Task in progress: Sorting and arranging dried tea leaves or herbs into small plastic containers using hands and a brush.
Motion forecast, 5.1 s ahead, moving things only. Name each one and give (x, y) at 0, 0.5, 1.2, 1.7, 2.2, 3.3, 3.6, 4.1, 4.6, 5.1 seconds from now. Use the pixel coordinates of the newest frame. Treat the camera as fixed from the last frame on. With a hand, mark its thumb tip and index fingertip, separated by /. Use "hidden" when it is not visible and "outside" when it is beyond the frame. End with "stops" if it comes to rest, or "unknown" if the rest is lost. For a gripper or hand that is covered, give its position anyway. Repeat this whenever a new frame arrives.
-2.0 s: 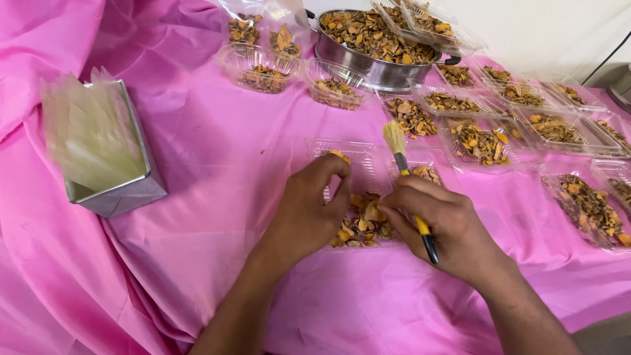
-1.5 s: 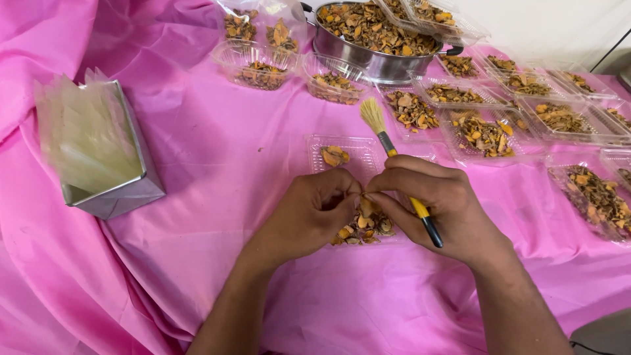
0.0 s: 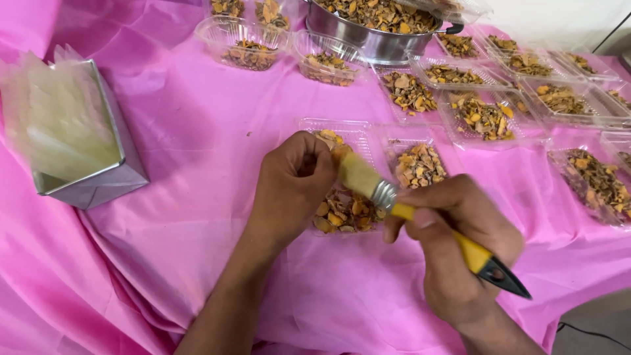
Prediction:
yellow-handled paintbrush: (419, 217) (392, 227) (411, 199) (406, 199) (422, 172) (465, 181) (439, 194) (419, 183) (435, 189) (428, 183)
squarish dried orange-brown herb slice: (341, 156) (340, 155) (342, 154) (341, 160) (351, 165) (354, 162) (348, 156) (333, 153) (332, 145) (333, 144)
left hand: (327, 161)/(324, 173) (326, 161)/(324, 171) (326, 159)/(322, 172) (326, 159)/(323, 174) (336, 166)/(331, 179) (345, 168)/(329, 186) (340, 166)/(323, 182) (329, 161)/(320, 177) (326, 154)/(314, 173) (321, 162)/(308, 176)
right hand: (417, 209)/(406, 203) (397, 223)/(379, 218) (405, 209)/(404, 192) (408, 193)/(399, 196) (415, 167)/(398, 156) (462, 187)/(446, 173) (443, 199)/(426, 181) (435, 181)/(418, 172) (439, 196)/(423, 179) (434, 189)/(420, 183)

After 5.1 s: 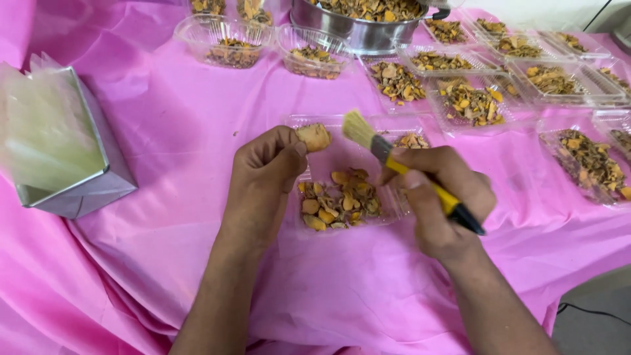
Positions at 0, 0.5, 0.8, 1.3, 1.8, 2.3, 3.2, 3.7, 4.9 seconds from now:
yellow-handled paintbrush: (408, 172) (385, 130) (357, 93) (345, 179) (354, 163) (393, 147) (371, 204) (372, 205) (410, 150)
squarish dried orange-brown herb slice: (314, 137) (320, 141) (331, 118) (333, 136) stops
small dried yellow herb slice: hidden hidden hidden hidden (315, 197) (341, 154) (315, 146) (314, 148) (328, 153)
left hand: (301, 156)/(288, 172) (311, 148)/(302, 165) (302, 154)/(307, 146) (283, 156)/(293, 150) (291, 154)/(299, 153) (332, 165)/(348, 165) (317, 163)/(312, 174) (311, 164)/(299, 174) (322, 164)/(307, 176)
right hand: (414, 178)/(401, 172) (368, 139)/(349, 128) (333, 120)/(334, 118) (314, 221)/(316, 216) (322, 192)/(325, 199) (348, 150)/(352, 156) (387, 212)/(370, 186) (392, 218)/(375, 189) (415, 185)/(392, 158)

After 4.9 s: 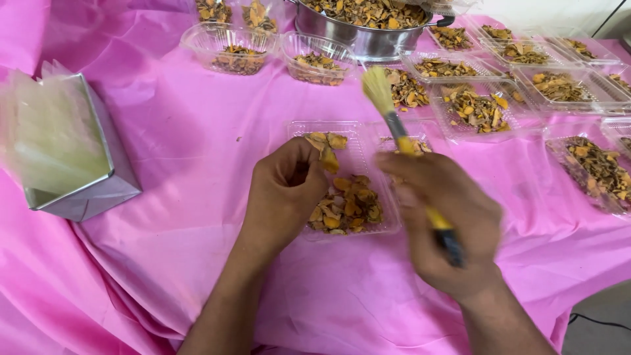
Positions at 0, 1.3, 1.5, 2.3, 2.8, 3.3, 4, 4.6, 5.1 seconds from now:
yellow-handled paintbrush: (410, 158) (387, 218) (406, 192) (427, 200) (420, 220) (361, 128) (348, 159) (386, 151) (426, 173)
small dried yellow herb slice: (329, 160) (318, 150) (316, 145) (326, 148) (323, 151) (326, 142) hidden hidden hidden
dried bright orange herb slice: hidden hidden hidden hidden hidden hidden hidden (348, 172) (331, 165)
left hand: (323, 170)/(308, 182) (310, 156)/(314, 171) (309, 151)/(316, 162) (320, 157)/(321, 167) (319, 156)/(320, 166) (307, 152)/(318, 151) (297, 170)/(312, 158) (334, 176)/(342, 187) (323, 165)/(310, 184)
right hand: (415, 192)/(391, 165) (399, 217)/(383, 197) (423, 210)/(418, 175) (433, 210)/(420, 185) (420, 208)/(403, 196) (331, 138)/(334, 138) (348, 192)/(337, 190) (349, 170)/(350, 166) (420, 176)/(407, 145)

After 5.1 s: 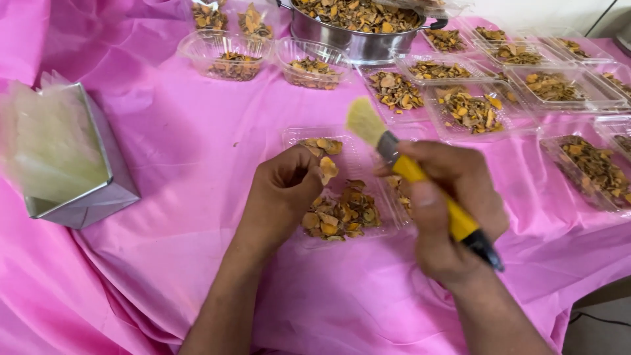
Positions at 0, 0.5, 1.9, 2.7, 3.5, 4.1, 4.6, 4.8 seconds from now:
yellow-handled paintbrush: (419, 177) (388, 219) (362, 217) (363, 174) (387, 182) (375, 221) (407, 216) (418, 183)
dried bright orange herb slice: (328, 170) (317, 161) (304, 153) (321, 169) (338, 178) (316, 164) (315, 164) (321, 169)
left hand: (320, 170)/(308, 188) (307, 168)/(300, 183) (298, 162)/(290, 179) (312, 174)/(304, 190) (327, 184)/(325, 196) (310, 173)/(305, 187) (305, 176)/(301, 185) (306, 180)/(299, 189)
right hand: (412, 180)/(400, 150) (375, 217)/(364, 203) (362, 227)/(355, 201) (343, 199)/(338, 164) (372, 177)/(358, 172) (381, 225)/(365, 208) (408, 212)/(392, 195) (408, 177)/(391, 167)

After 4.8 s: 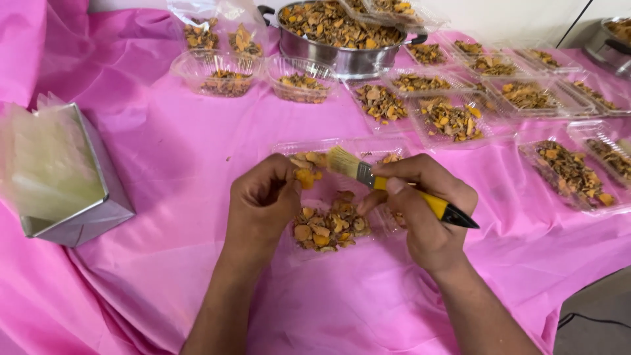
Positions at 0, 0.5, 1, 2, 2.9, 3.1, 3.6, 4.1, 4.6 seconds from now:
yellow-handled paintbrush: (396, 187) (337, 124) (352, 162) (352, 166) (356, 163) (361, 156) (373, 157) (370, 161) (377, 213)
dried bright orange herb slice: (307, 177) (314, 145) (319, 157) stops
large flat dried tan herb slice: hidden hidden hidden hidden (336, 212) (336, 204) (333, 194) (325, 192) (308, 186)
left hand: (293, 188)/(286, 197) (291, 178)/(297, 175) (296, 184)/(298, 176) (294, 201)/(303, 175) (326, 210)/(328, 210) (325, 210)/(324, 212) (312, 207)/(326, 205) (307, 199)/(311, 205) (302, 185)/(309, 188)
right hand: (387, 182)/(372, 173) (315, 145)/(318, 148) (341, 200)/(328, 206) (356, 217)/(334, 207) (344, 202)/(340, 200) (347, 194)/(347, 187) (347, 185)/(355, 175) (345, 177)/(347, 180) (386, 206)/(379, 192)

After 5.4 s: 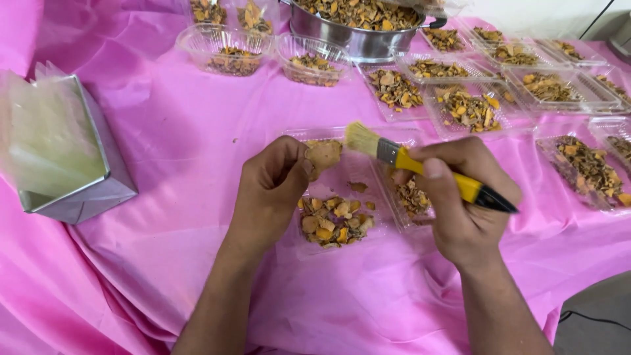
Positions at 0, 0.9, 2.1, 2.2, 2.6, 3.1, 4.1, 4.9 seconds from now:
yellow-handled paintbrush: (422, 167) (374, 202) (405, 185) (412, 171) (444, 165) (395, 157) (388, 169) (405, 196)
large flat dried tan herb slice: (323, 155) (314, 151) (323, 164) (325, 161) (328, 161) (345, 172) (349, 183) (323, 154)
left hand: (307, 158)/(301, 177) (295, 157)/(286, 177) (311, 167)/(309, 181) (312, 166)/(310, 182) (310, 166)/(310, 180) (325, 178)/(325, 190) (336, 187)/(344, 191) (313, 168)/(292, 184)
right hand: (427, 164)/(416, 162) (391, 217)/(377, 201) (434, 183)/(419, 177) (423, 171)/(410, 165) (454, 159)/(439, 161) (384, 173)/(375, 149) (371, 194)/(366, 183) (431, 199)/(407, 185)

